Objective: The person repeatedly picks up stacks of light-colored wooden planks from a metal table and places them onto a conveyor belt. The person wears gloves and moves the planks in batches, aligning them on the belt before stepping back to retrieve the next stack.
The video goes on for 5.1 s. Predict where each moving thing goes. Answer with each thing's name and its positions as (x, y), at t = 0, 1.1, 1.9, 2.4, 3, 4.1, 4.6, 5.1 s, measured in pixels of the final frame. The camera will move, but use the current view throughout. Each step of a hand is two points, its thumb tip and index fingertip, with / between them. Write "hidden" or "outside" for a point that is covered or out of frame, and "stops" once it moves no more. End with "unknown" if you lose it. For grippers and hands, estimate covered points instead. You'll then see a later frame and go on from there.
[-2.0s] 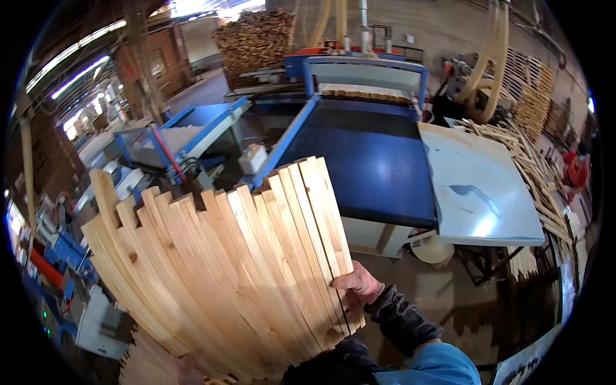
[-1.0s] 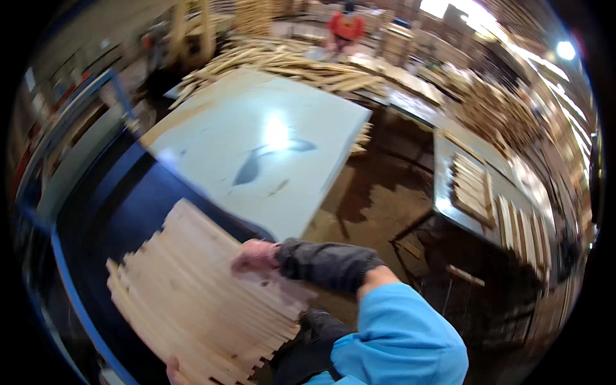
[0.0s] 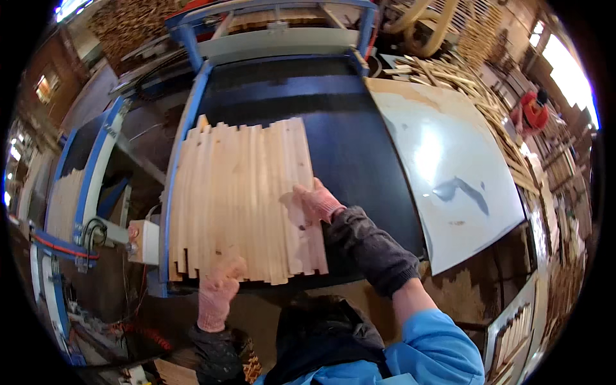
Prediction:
left hand: (243, 282)/(243, 264) (494, 296)/(490, 298) (508, 261)/(505, 262) (500, 243)/(500, 244) (540, 231)/(536, 232) (545, 231)/(541, 228) (547, 234)/(546, 224) (541, 240)/(541, 232)
right hand: (297, 195)/(303, 185) (475, 311)/(474, 316) (509, 301)/(508, 302) (527, 272)/(525, 273) (540, 260)/(538, 262) (555, 256)/(553, 262) (557, 250)/(557, 259) (552, 264)/(548, 271)

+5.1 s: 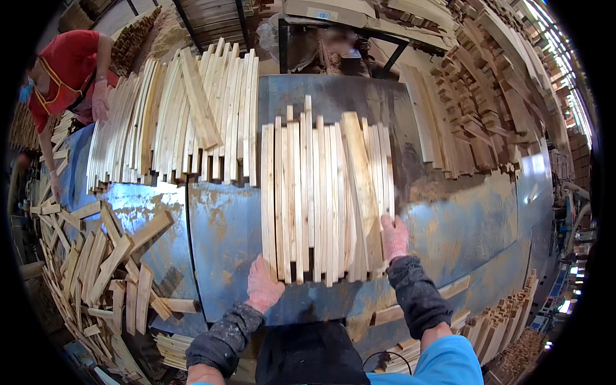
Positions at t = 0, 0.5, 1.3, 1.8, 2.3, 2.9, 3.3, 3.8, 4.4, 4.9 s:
batch of light wooden planks: (325, 200) (300, 295) stops
single wooden plank: (363, 188) (363, 188) (316, 274) (226, 329) (177, 332) (182, 315) (179, 323) (179, 323) hidden hidden
long flat wooden plank: (142, 298) (142, 298) (142, 298) (142, 298) (142, 298) (142, 298) (153, 288) (157, 246) (136, 267) (136, 267)
left hand: (279, 281)/(261, 255) (256, 346)/(240, 325) (293, 357)/(286, 341) (265, 364)/(259, 355) outside/(254, 381) (246, 383)/(248, 378) (133, 316)/(138, 313) (113, 284)/(118, 280) (183, 317)/(177, 304) (248, 300)/(230, 282)
right hand: (384, 216)/(390, 219) (348, 312)/(363, 303) (312, 334)/(323, 318) (282, 368)/(275, 356) (226, 345)/(218, 335) (220, 327)/(221, 321) (249, 372)/(249, 361) (263, 377)/(267, 366) (345, 332)/(357, 321) (347, 304)/(362, 293)

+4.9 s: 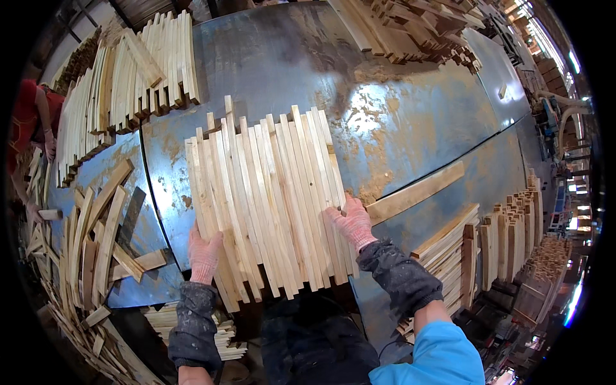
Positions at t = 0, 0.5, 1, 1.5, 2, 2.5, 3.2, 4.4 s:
batch of light wooden planks: (269, 204) (275, 212) (236, 269) outside outside outside outside outside
left hand: (219, 233)/(200, 221) (227, 243)/(221, 224) (226, 326)/(204, 305) outside outside outside outside outside
right hand: (330, 208)/(343, 195) (333, 208)/(335, 199) (316, 238)/(309, 218) outside/(206, 374) outside outside outside outside

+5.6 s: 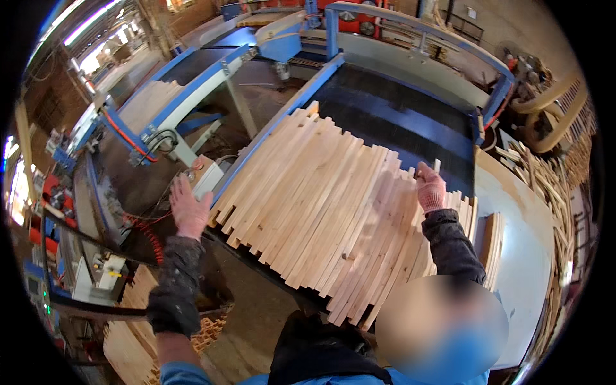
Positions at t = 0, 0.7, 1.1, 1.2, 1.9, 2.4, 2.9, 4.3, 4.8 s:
batch of light wooden planks: (395, 245) (446, 136) (446, 136) (446, 136) (446, 136) (446, 136) hidden hidden hidden
left hand: (206, 195)/(181, 176) (232, 221)/(242, 208) (301, 322)/(303, 319) (291, 322)/(287, 319) (314, 319)/(306, 317) (373, 344)/(367, 335) (433, 363)/(430, 358) unknown
right hand: (418, 177)/(417, 165) (381, 365)/(378, 351) (377, 369)/(390, 355) (377, 371)/(386, 361) outside outside outside unknown

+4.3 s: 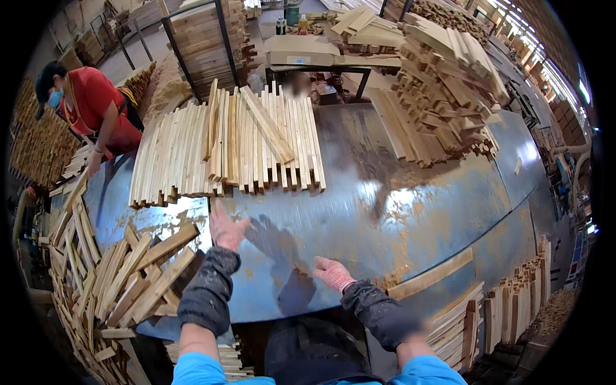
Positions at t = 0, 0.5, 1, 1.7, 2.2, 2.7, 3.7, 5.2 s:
single wooden plank: (267, 124) (267, 124) (257, 120) (259, 155) (261, 166) (265, 183) (489, 366) (461, 368)
handful of wooden planks: (214, 125) (214, 125) (218, 117) (219, 147) (225, 154) (233, 167) (496, 349) (468, 360)
left hand: (247, 220)/(217, 201) (243, 166)/(219, 142) (223, 160)/(204, 138) (227, 191)/(202, 166) (234, 201)/(209, 178) (239, 211)/(223, 194) (434, 368)/(464, 338) (451, 336)/(466, 329)
right hand: (314, 272)/(317, 259) (294, 181)/(303, 164) (280, 171)/(287, 154) (282, 216)/(288, 198) (286, 230)/(283, 209) (275, 242)/(282, 226) (458, 356)/(466, 351) (451, 347)/(444, 350)

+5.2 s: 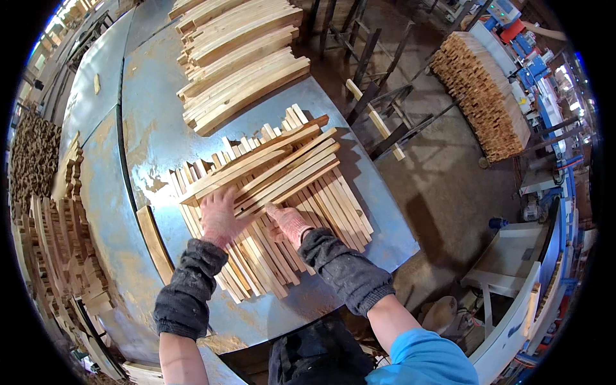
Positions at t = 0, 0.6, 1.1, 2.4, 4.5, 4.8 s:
single wooden plank: (303, 183) (246, 211) (220, 265) hidden hidden hidden
handful of wooden planks: (286, 171) (247, 188) (243, 191) stops
batch of light wooden planks: (157, 379) (157, 379) (157, 379) (159, 380) outside (217, 381)
wide wooden plank: outside outside outside outside (211, 354) (224, 350)
left hand: (244, 220)/(233, 187) (258, 196)/(240, 180) (216, 370)/(216, 373) outside outside outside
right hand: (267, 203)/(272, 219) (275, 226)/(272, 231) (213, 328)/(218, 326) (152, 354)/(149, 344) (244, 370)/(222, 363) (255, 379)/(241, 369)

